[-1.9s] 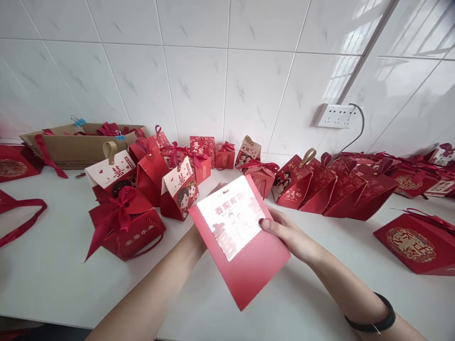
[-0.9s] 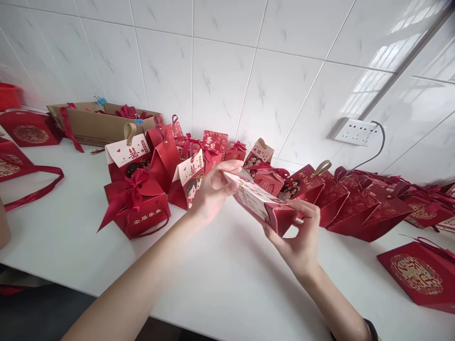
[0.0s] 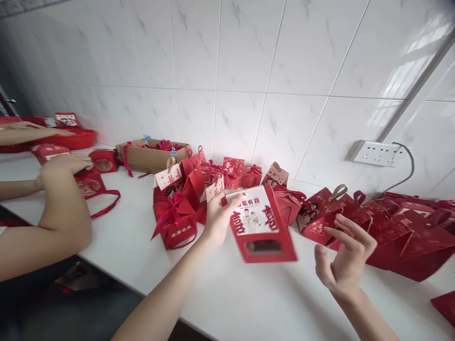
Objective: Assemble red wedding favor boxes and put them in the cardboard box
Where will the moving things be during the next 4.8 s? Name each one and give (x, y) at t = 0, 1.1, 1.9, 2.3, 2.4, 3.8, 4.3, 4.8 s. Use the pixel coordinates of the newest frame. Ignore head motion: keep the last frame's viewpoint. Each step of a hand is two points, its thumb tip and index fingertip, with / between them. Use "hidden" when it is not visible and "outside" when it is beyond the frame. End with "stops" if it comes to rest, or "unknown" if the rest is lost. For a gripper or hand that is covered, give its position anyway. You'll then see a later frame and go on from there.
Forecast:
red favor box with white flap and window: (260, 224) (72, 249) (112, 200) (109, 199) (110, 199) (108, 197) (108, 197) (109, 190)
left hand: (244, 194)/(240, 193) (65, 211)/(59, 217) (118, 170)/(118, 170) (118, 161)/(117, 160) (120, 163)/(117, 162) (101, 175)/(88, 160) (144, 195)/(141, 172) (147, 190)/(150, 169)
right hand: (316, 240)/(323, 230) (272, 249)/(273, 251) (271, 252)/(273, 252) (273, 250)/(272, 253) stops

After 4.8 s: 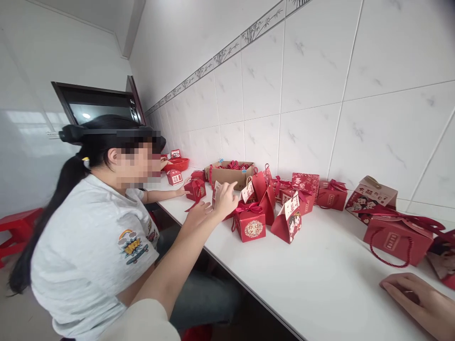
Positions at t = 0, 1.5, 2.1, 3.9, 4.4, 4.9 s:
red favor box with white flap and window: (219, 196) (220, 192) (216, 189) (211, 187) stops
favor box with heart-patterned white flap and gold loop: (248, 193) (248, 193) (248, 193) (245, 193) (238, 193) (238, 193)
left hand: (235, 197)/(235, 182) (227, 189)/(223, 189) (221, 188)/(210, 179) (254, 174)/(251, 173) unknown
right hand: (381, 283)/(386, 291) (386, 278)/(383, 288) (386, 279)/(382, 287) (388, 280)/(385, 288) (389, 279)/(384, 288) (392, 279)/(379, 279)

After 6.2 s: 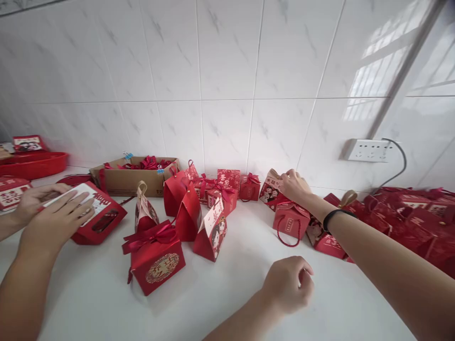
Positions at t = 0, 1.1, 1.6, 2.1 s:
red floral favor box with gold characters: (229, 181) (226, 182) (97, 144) (56, 237)
bride-and-groom favor box with gold loop: (274, 189) (210, 188) stops
left hand: (304, 279)/(312, 280) (78, 215)/(91, 221) (72, 208)/(85, 214) (81, 212)/(85, 201)
right hand: (281, 184)/(279, 180) (231, 173)/(233, 173) (146, 167)/(138, 170) (78, 210)/(84, 214)

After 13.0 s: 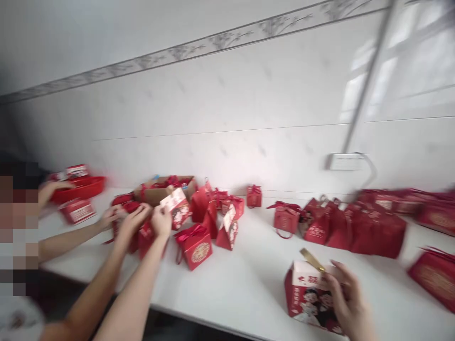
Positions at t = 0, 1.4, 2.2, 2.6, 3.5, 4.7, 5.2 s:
bride-and-groom favor box with gold loop: (313, 296) (316, 293) (296, 268) (287, 257) (285, 250) (291, 255) (291, 254)

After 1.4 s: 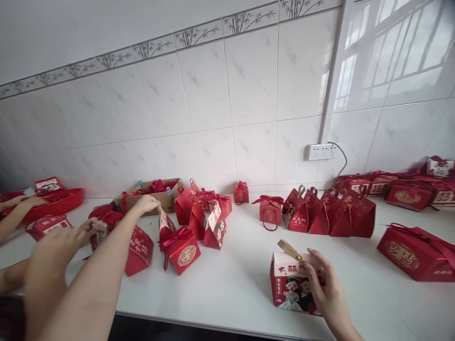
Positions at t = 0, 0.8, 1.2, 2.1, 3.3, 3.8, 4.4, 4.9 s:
bride-and-groom favor box with gold loop: (295, 282) (277, 261) (268, 251) (266, 245) (271, 249) stops

